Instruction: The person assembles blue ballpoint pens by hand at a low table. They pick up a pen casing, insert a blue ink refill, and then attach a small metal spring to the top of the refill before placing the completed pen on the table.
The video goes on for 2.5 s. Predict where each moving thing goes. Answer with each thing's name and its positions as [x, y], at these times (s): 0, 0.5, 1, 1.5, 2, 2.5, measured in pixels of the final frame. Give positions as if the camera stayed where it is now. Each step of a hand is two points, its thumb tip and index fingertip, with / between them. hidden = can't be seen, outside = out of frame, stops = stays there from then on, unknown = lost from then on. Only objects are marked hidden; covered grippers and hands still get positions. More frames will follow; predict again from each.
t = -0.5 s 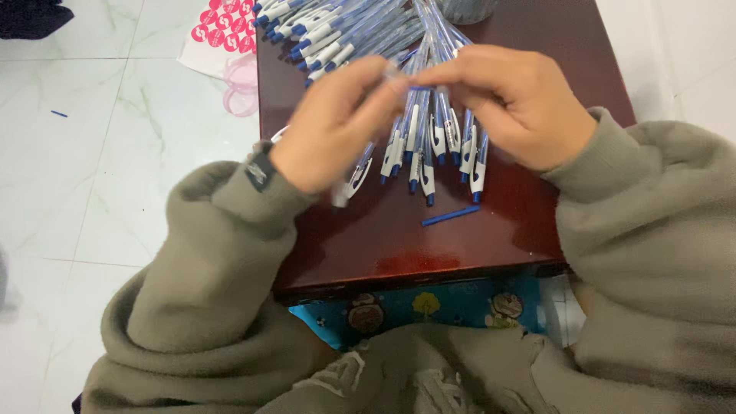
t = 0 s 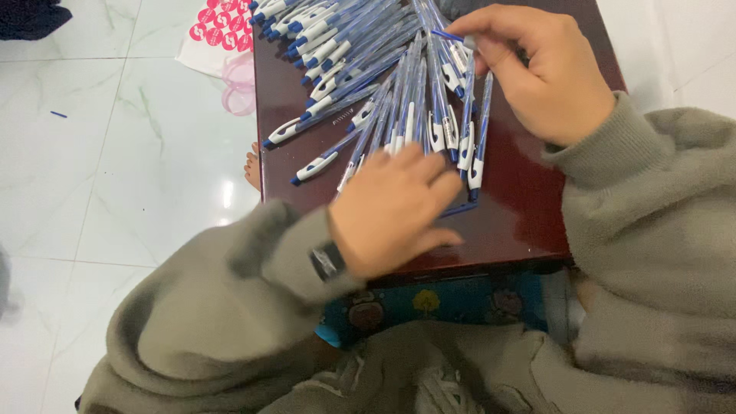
blue ink refill tube: [453, 212] [410, 79] [396, 74] [403, 90] hidden hidden
short thin blue pen part: [447, 36] [434, 66] [435, 61] hidden hidden hidden
clear pen casing with white grip: hidden hidden hidden [514, 70] [479, 111] [480, 121]
left hand: [459, 244]/[445, 191] [394, 95]/[385, 89] [378, 91]/[371, 87] [385, 100]/[379, 95] [397, 147]/[399, 98] [399, 167]/[396, 150]
right hand: [483, 35]/[451, 34] [474, 57]/[436, 63] [471, 53]/[436, 57] [474, 72]/[427, 76] [422, 135]/[397, 87] [421, 148]/[399, 107]

